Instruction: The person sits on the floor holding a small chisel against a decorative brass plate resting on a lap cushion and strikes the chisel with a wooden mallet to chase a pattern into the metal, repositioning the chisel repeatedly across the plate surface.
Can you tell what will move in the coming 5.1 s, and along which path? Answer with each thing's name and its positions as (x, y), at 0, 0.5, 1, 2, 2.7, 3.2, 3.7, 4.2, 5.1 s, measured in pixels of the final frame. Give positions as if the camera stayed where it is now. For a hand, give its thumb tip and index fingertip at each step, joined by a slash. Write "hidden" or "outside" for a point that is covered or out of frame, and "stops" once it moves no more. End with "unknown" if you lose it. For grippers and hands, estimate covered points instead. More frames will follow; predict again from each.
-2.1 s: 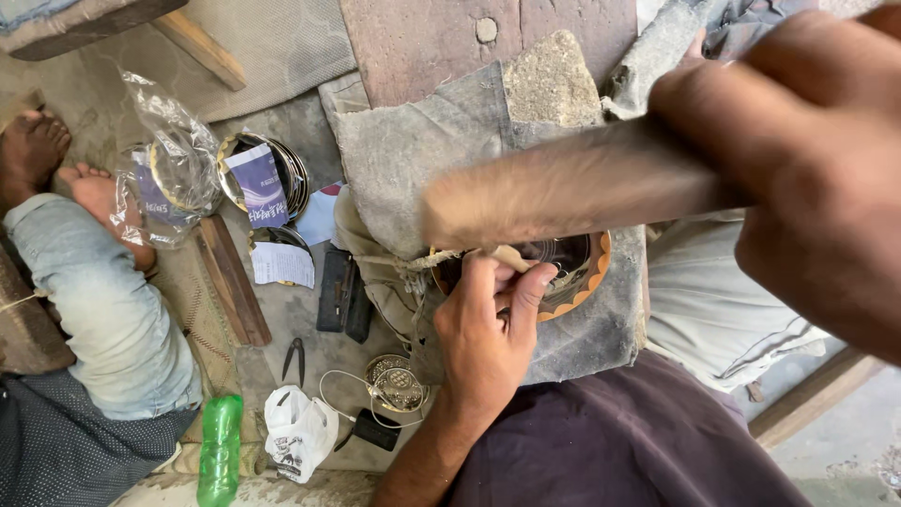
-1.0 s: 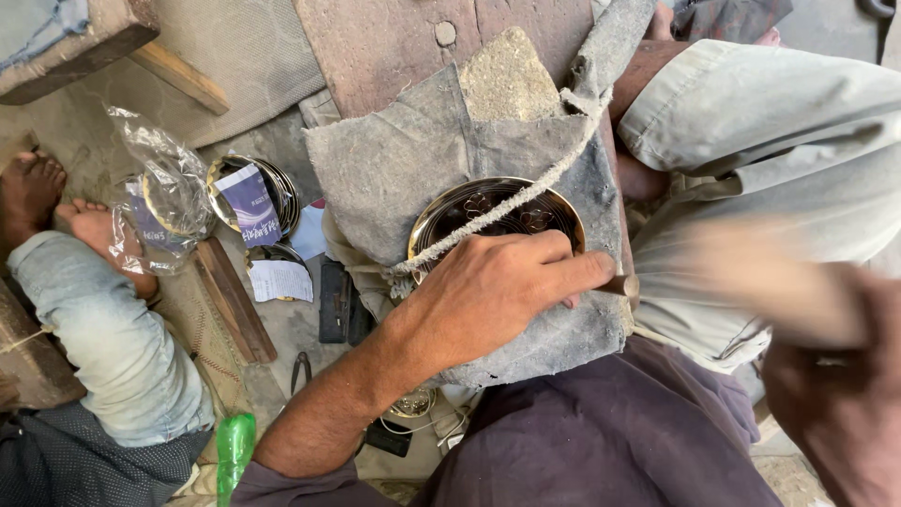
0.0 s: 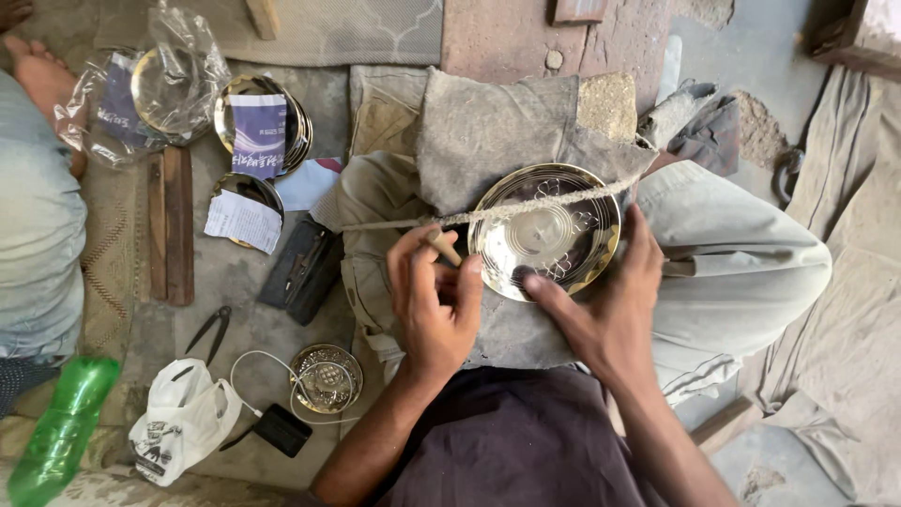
wooden mallet: hidden hidden (600, 420) (738, 330) (728, 215) (659, 200) (802, 308) (734, 369) (707, 283)
small chisel: (449, 253) (444, 264) (447, 255) (635, 254) (604, 226) (536, 220) (616, 232) (633, 294) (621, 240)
left hand: (474, 260)/(448, 235) (469, 277)/(438, 246) (473, 269)/(439, 239) (604, 274)/(643, 239) (579, 231)/(603, 215) (564, 228)/(538, 217) (602, 264)/(616, 216) (601, 271)/(625, 282) (593, 256)/(616, 233)
right hand: (539, 285)/(645, 217) (599, 272)/(619, 254) (563, 274)/(662, 223) (686, 402)/(702, 373) (737, 271)/(750, 232) (745, 246)/(729, 219) (705, 326)/(732, 304) (654, 383)/(685, 375) (689, 338)/(719, 318)

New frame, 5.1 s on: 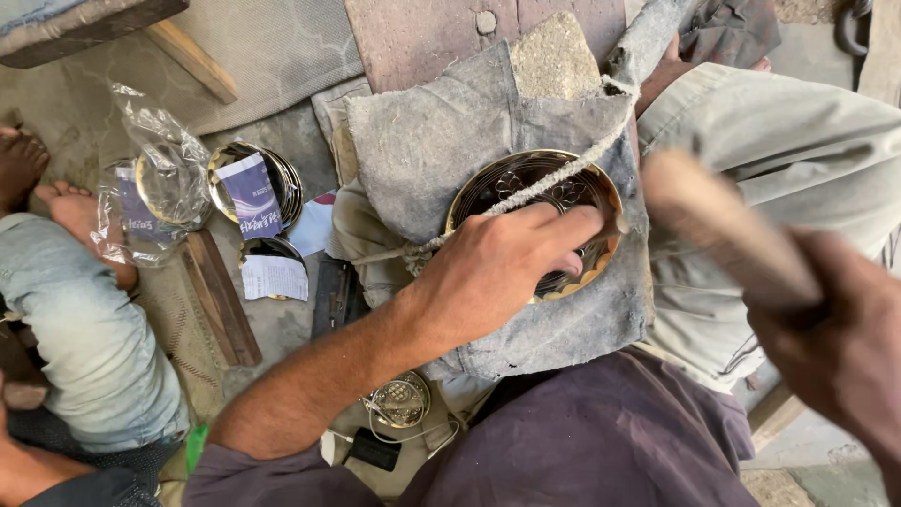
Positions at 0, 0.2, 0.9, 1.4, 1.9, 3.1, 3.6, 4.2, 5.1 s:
wooden mallet: (739, 237) (738, 177) (522, 116) (502, 201) (473, 177) (621, 155) (725, 63) (668, 121) (875, 169)
small chisel: (602, 230) (569, 220) (477, 262) (471, 278) (461, 285) (503, 241) (492, 249) (545, 220) (522, 227)
left hand: (577, 256)/(593, 224) (565, 252)/(563, 203) (508, 264)/(476, 265) (498, 270)/(478, 284) (490, 269)/(469, 292) (525, 255)/(494, 238) (523, 247)/(496, 248) (568, 240)/(541, 216) (552, 244)/(515, 209)
right hand: (739, 298)/(774, 265) (765, 250)/(770, 184) (661, 118)/(575, 60) (634, 136)/(535, 110) (597, 150)/(502, 102) (730, 131)/(699, 98) (778, 141)/(760, 98) (753, 124)/(744, 73) (811, 255)/(883, 185)

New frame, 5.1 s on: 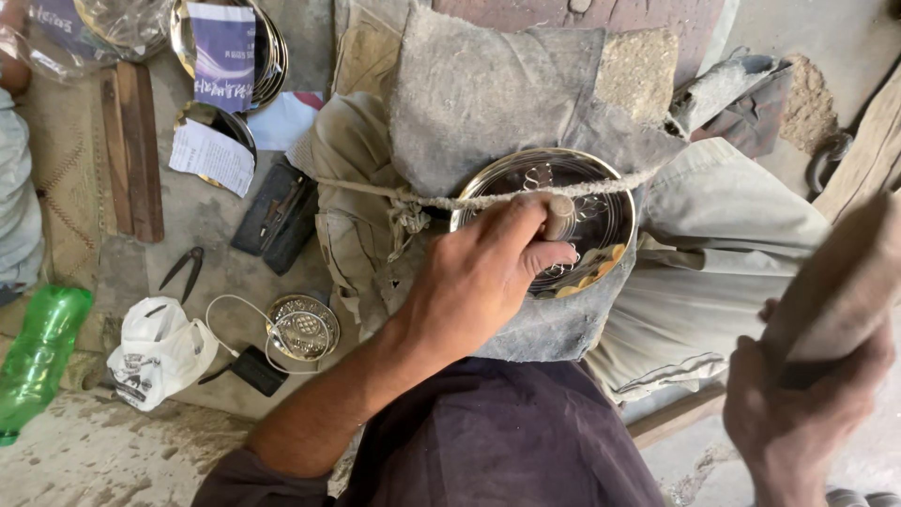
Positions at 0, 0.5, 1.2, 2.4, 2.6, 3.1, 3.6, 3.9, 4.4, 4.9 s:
wooden mallet: (838, 296) (804, 200) (606, 201) (692, 339) (814, 321) (710, 238) (716, 145) (664, 208) (771, 207) (817, 242)
small chisel: (555, 225) (577, 225) (498, 243) (620, 301) (590, 233) (589, 232) (521, 225) (519, 229) (575, 231) (595, 227)
left hand: (574, 253)/(557, 205) (565, 252)/(563, 217) (533, 248)/(501, 254) (579, 283)/(607, 284) (576, 263)/(579, 222) (567, 260)/(573, 230) (543, 251)/(519, 217) (540, 249)/(514, 230) (556, 247)/(569, 216) (590, 263)/(594, 213)
right hand: (753, 344)/(839, 312) (791, 280)/(784, 240) (735, 205)/(683, 152) (699, 369)/(734, 340) (720, 360)/(790, 341) (782, 287)/(789, 252) (796, 244)/(750, 164) (792, 237)/(750, 159) (789, 313)/(791, 248) (792, 336)/(803, 277)

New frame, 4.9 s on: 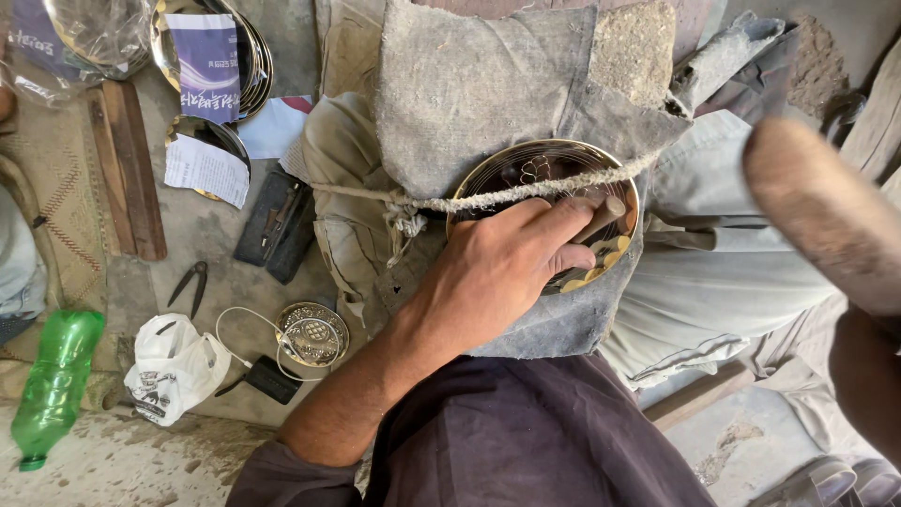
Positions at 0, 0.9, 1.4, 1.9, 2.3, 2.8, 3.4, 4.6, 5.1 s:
wooden mallet: (838, 218) (661, 197) (700, 153) (812, 303) (720, 217) (718, 212) (574, 353) stops
small chisel: (598, 221) (530, 236) (553, 220) (640, 259) (581, 228) (553, 231) (403, 240) (419, 357) (455, 290)
brass plate with floral pattern: (543, 217) (543, 217) (543, 217) (543, 217) (543, 217) (543, 217) (543, 217) (557, 328) (567, 262)
left hand: (595, 259)/(596, 206) (565, 242)/(531, 235) (578, 243)/(552, 229) (602, 277)/(624, 250) (595, 256)/(580, 222) (590, 246)/(556, 246) (426, 254)/(397, 232) (451, 371)/(427, 344) (475, 302)/(453, 277)
right hand: (815, 318)/(824, 256) (815, 197)/(777, 105) (830, 178)/(840, 97) (803, 322)/(837, 277) (837, 256)/(815, 203) (886, 253)/(857, 177) (683, 347)/(693, 324) (643, 367)/(637, 360) (642, 243)/(631, 264)

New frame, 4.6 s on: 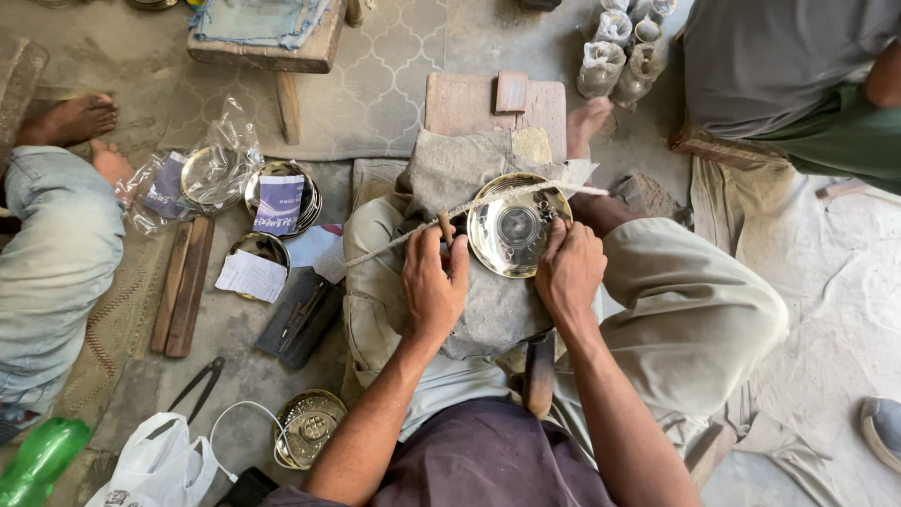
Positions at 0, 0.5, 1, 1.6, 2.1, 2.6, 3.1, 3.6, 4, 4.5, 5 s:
wooden mallet: (539, 373) (539, 373) (539, 373) (543, 351) (540, 337) (540, 337) (540, 339) (634, 271) (565, 110) (510, 150) (483, 171)
small chisel: (448, 234) (462, 217) (433, 213) (432, 201) (480, 103) (452, 116) (423, 225) (480, 207) (486, 205) (477, 223) (468, 236)
brass plate with floral pattern: (518, 225) (519, 211) (490, 199) (491, 188) (487, 214) (486, 220) (493, 227) stops
left hand: (466, 235)/(452, 229) (474, 223)/(461, 210) (446, 214)/(434, 209) (453, 203)/(436, 197) (489, 97)/(478, 100) (460, 116)/(455, 122) (445, 229)/(433, 223) (495, 212)/(480, 203) (498, 215)/(478, 195) (491, 220)/(472, 220) (491, 233)/(475, 243)
right hand: (553, 198)/(558, 222) (554, 200)/(555, 224) (523, 186)/(530, 209) (550, 277)/(552, 277) (511, 194)/(538, 222) (519, 193)/(523, 209) (540, 278)/(542, 272) (624, 301)/(631, 277) (586, 164)/(591, 131) (560, 138)/(546, 119) (550, 160)/(527, 136)

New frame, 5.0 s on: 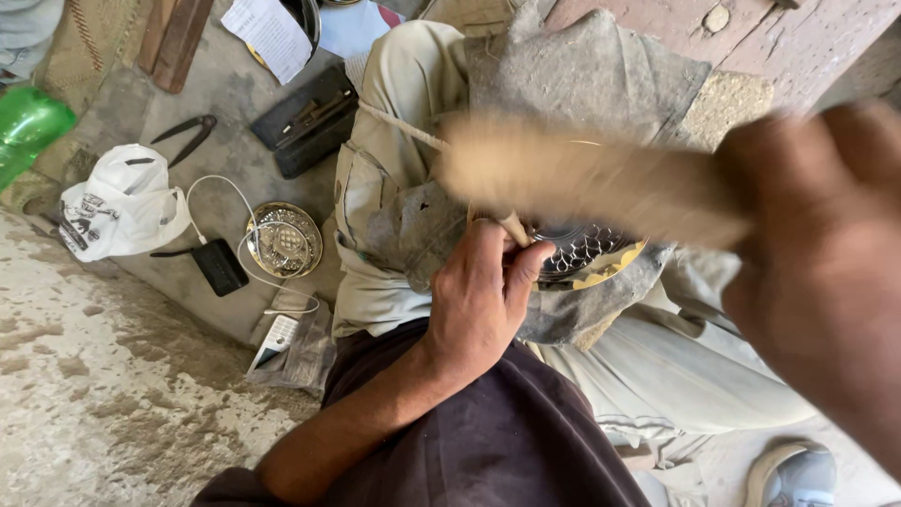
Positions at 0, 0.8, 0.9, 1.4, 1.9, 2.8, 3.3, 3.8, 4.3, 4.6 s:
wooden mallet: (605, 180) (863, 206) outside (795, 218) (777, 303) (669, 353) (812, 299) (663, 162) (722, 163) (802, 216)
small chisel: (515, 231) (582, 216) (598, 213) (609, 219) (625, 240) (627, 253) (596, 222) (539, 217) (566, 214) (590, 220)
left hand: (549, 252)/(518, 247) (590, 243)/(592, 205) (601, 243)/(608, 200) (598, 252)/(607, 219) (595, 263)/(618, 238) (592, 262)/(611, 241) (579, 249)/(592, 212) (564, 240)/(539, 226) (582, 240)/(559, 220) (589, 249)/(584, 220)
right hand: (743, 217)/(747, 147) (754, 325)/(831, 282) (744, 345)/(815, 303) (788, 314)/(876, 267) (763, 355)/(801, 315) (676, 394)/(709, 376) (733, 332)/(771, 311) (769, 239)/(786, 166) (851, 238)/(863, 138) (818, 286)/(839, 222)

